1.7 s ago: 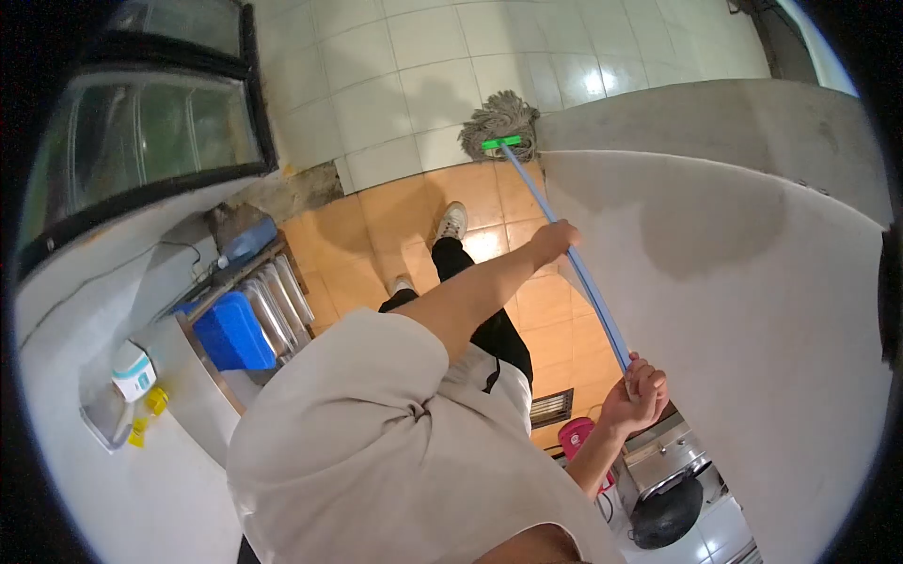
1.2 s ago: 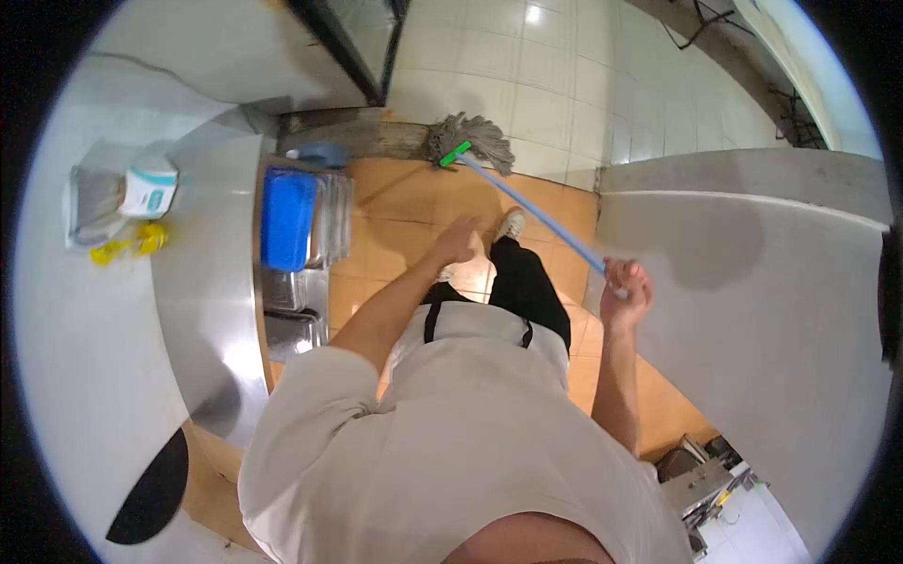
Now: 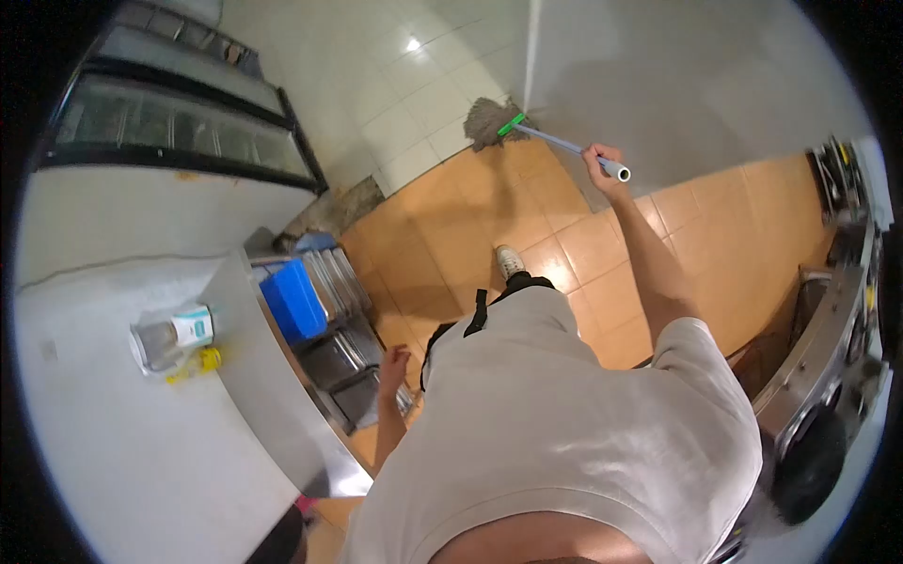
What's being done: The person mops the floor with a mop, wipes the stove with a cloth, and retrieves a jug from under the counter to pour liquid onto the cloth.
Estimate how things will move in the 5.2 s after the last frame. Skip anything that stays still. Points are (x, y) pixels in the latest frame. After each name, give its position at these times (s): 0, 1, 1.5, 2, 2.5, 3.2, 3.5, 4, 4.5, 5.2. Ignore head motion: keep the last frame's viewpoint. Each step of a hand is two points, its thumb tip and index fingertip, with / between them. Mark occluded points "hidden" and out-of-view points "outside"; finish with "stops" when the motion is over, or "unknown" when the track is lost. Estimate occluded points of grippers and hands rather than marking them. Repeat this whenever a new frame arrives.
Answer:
string mop with blue handle and green clamp: (550, 140) outside (694, 562) (786, 487) (838, 405) (874, 314) (857, 305) (851, 301) (850, 295) (846, 295)
left hand: (407, 354)/(406, 348) (484, 356)/(486, 353) (571, 378)/(572, 374) (659, 324)/(656, 323) (784, 288)/(782, 285) (769, 236)/(761, 237) (819, 185)/(814, 182) (835, 190)/(833, 190) (838, 182)/(837, 183) (829, 163)/(828, 164)
right hand: (588, 152)/(597, 166) outside outside (780, 561)/(784, 546) (849, 463)/(852, 454) unknown

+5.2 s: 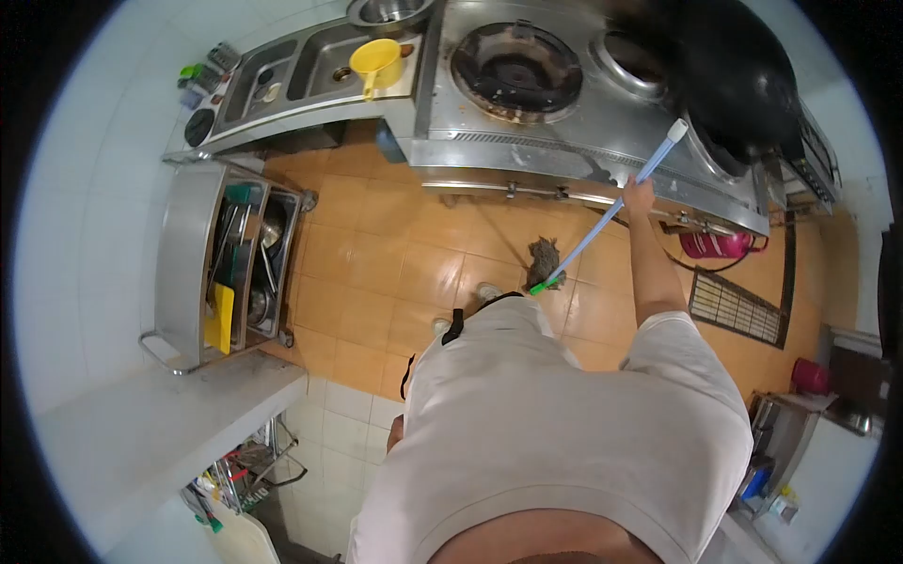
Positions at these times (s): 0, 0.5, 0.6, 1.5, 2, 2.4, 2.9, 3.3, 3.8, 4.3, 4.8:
string mop with blue handle and green clamp: (588, 237) (596, 235) (597, 233) (736, 296) (715, 252) (715, 245) (703, 257) hidden hidden hidden (712, 257)
yellow and grey cloth: outside outside outside outside outside outside outside outside outside (519, 563) (613, 512)
left hand: (409, 416)/(412, 414) (409, 353)/(412, 349) (417, 359)/(420, 356) (529, 367)/(531, 365) (603, 391)/(601, 389) (644, 367)/(638, 362) (652, 408)/(650, 407) (683, 457)/(680, 454) (655, 497)/(644, 501) (617, 552)/(608, 553) (609, 549)/(593, 538)
right hand: (629, 175)/(637, 181) (640, 182)/(653, 185) (641, 182)/(655, 185) (828, 311)/(819, 321) (768, 226)/(764, 234) (764, 222)/(770, 224) (736, 267)/(742, 260) (674, 352)/(671, 345) (586, 496)/(574, 495) outside (625, 532)/(610, 528)

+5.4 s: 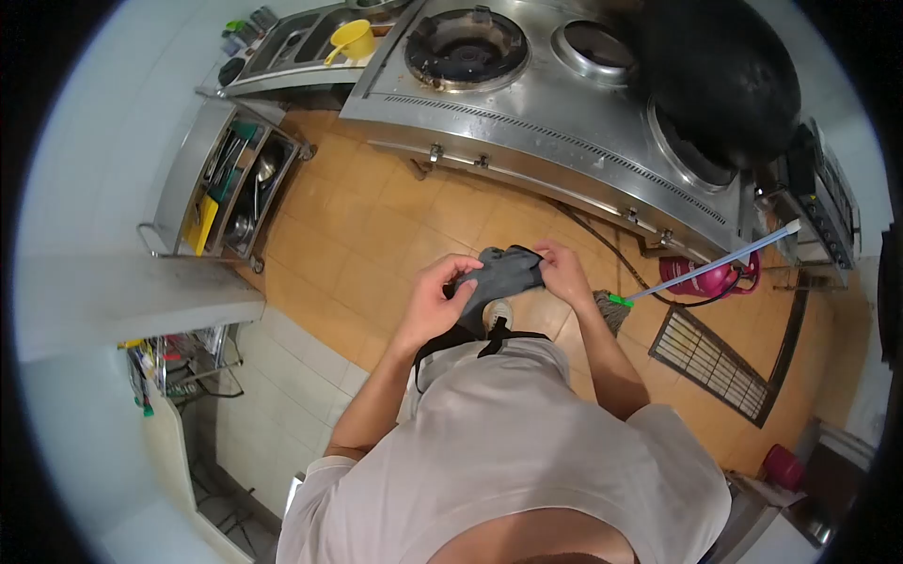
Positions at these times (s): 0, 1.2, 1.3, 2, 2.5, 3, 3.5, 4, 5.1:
yellow and grey cloth: (499, 275) (640, 190) (625, 184) (443, 130) (413, 120) (568, 139) (540, 108) (475, 118) (408, 39)
left hand: (470, 285)/(474, 270) (377, 245)/(377, 248) (364, 265)/(363, 270) (299, 243)/(305, 249) (297, 264)/(303, 268) (326, 216)/(331, 220) (336, 218)/(344, 223) (320, 188)/(327, 193) (254, 193)/(261, 195)
right hand: (540, 261)/(536, 253) (626, 173)/(636, 160) (612, 165)/(624, 153) (409, 111)/(431, 97) (379, 115)/(387, 95) (570, 120)/(580, 113) (508, 93)/(511, 76) (444, 104)/(456, 87) (395, 40)/(405, 31)

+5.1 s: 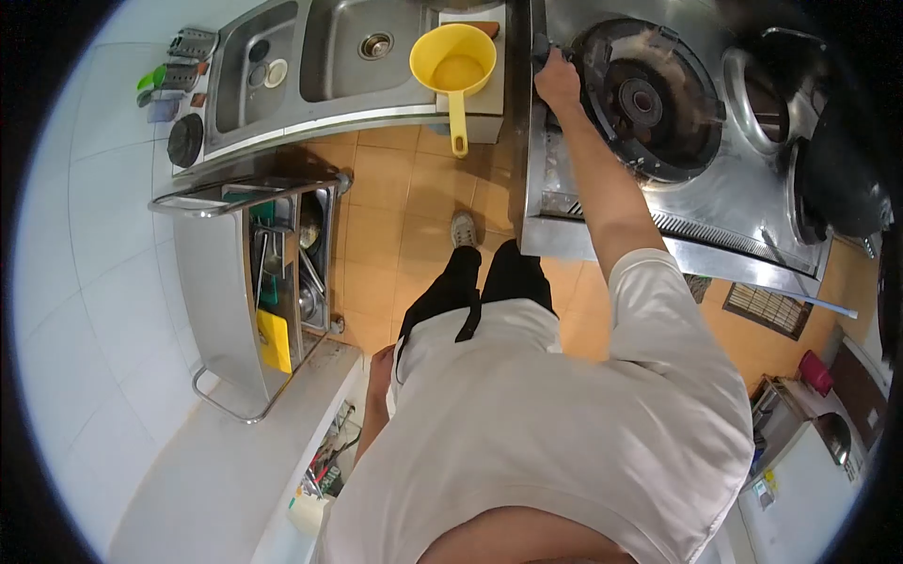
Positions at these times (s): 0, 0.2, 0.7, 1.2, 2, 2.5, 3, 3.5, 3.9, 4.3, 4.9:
yellow and grey cloth: (546, 56) (551, 120) (571, 159) (574, 180) (589, 169) (567, 184) (600, 153) outside (314, 14) (323, 33) (311, 39)
left hand: (391, 347)/(398, 342) (396, 344)/(404, 341) (403, 326)/(410, 322) (403, 333)/(408, 328) (418, 328)/(420, 322) (421, 352)/(422, 345) (421, 346)/(425, 338) (392, 309)/(397, 303) (373, 318)/(378, 312) (379, 316)/(383, 309) (371, 306)/(374, 298)
right hand: (548, 73)/(557, 52) (562, 118)/(557, 97) (583, 146)/(580, 125) (556, 199)/(554, 177) (592, 149)/(592, 137) (568, 195)/(553, 181) (607, 148)/(606, 136) outside outside (330, 8)/(326, 3) (320, 19)/(318, 14)

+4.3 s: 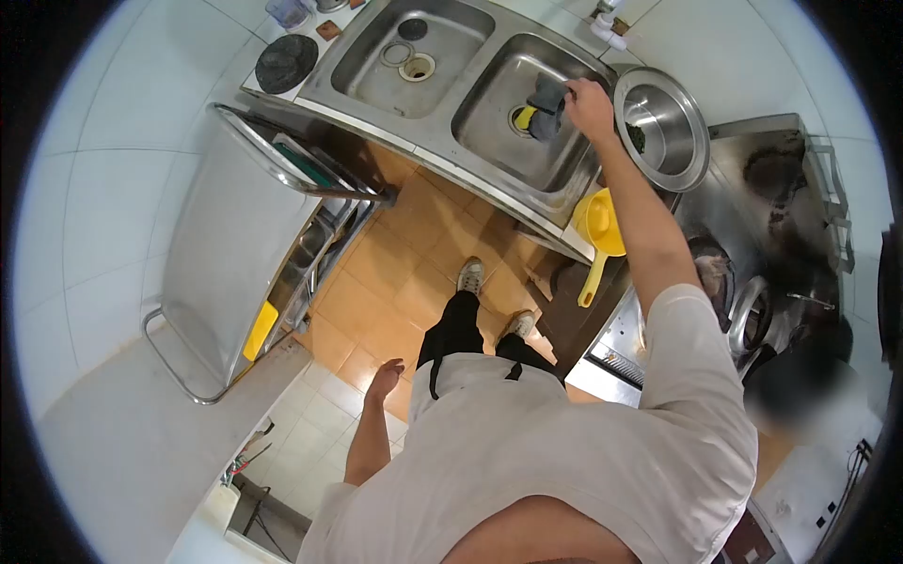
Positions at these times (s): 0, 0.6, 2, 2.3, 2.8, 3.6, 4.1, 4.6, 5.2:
yellow and grey cloth: (542, 110) (537, 111) (620, 342) (629, 342) (621, 361) (619, 344) (644, 346) (621, 166) (593, 113)
left hand: (401, 368)/(403, 361) (400, 357)/(401, 348) (431, 449)/(432, 444) (441, 448)/(445, 441) (429, 450)/(434, 441) (424, 448)/(429, 440) (433, 447)/(437, 439) (410, 362)/(412, 354) (392, 371)/(402, 368)
right hand: (570, 97)/(567, 86) (562, 105)/(561, 95) (616, 351)/(619, 335) (631, 345)/(632, 332) (617, 366)/(616, 357) (614, 339)/(619, 326) (659, 336)/(658, 328) (646, 134)/(650, 121) (646, 96)/(635, 97)

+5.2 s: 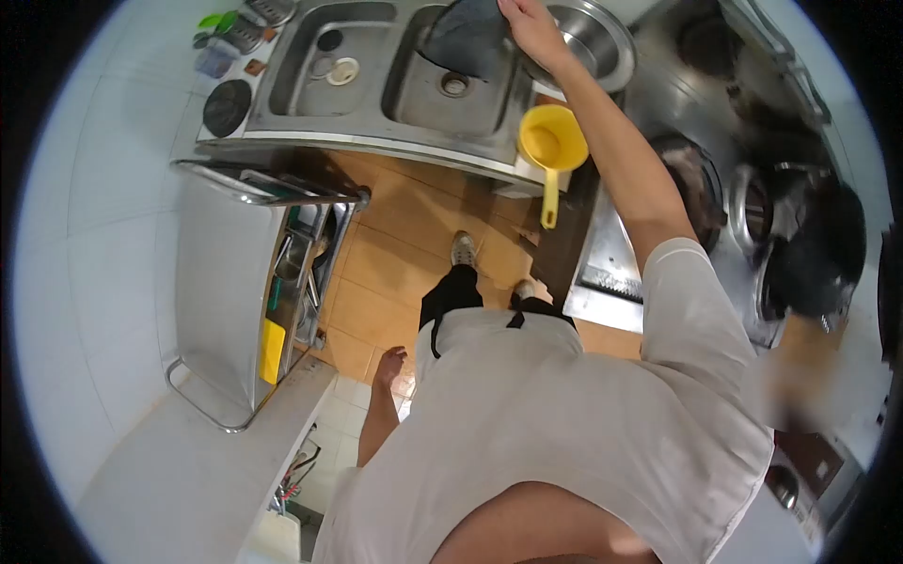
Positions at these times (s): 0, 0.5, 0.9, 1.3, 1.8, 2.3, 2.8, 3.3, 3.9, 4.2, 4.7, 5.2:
yellow and grey cloth: (468, 38) (669, 248) (622, 268) (631, 244) (505, 57) (443, 57) (458, 68) (468, 70) (440, 35) (450, 44) (439, 271) (410, 310)
left hand: (397, 352)/(406, 347) (451, 333)/(452, 325) (472, 405)/(474, 395) (465, 406)/(466, 397) (400, 308)/(401, 302) (397, 326)/(399, 320) (388, 284)/(390, 277) (386, 286)/(387, 277) (385, 284)/(386, 277) (386, 267)/(389, 260) (409, 261)/(435, 248) (377, 299)/(398, 289)
right hand: (506, 2)/(503, 10) (685, 249)/(681, 251) (617, 266)/(623, 257) (634, 253)/(641, 241) (525, 54)/(540, 46) (458, 25)/(463, 17) (475, 36)/(479, 37) (473, 14)/(473, 19) (464, 12)/outside (447, 17)/(455, 9) (432, 315)/(422, 299) (511, 347)/(508, 333)

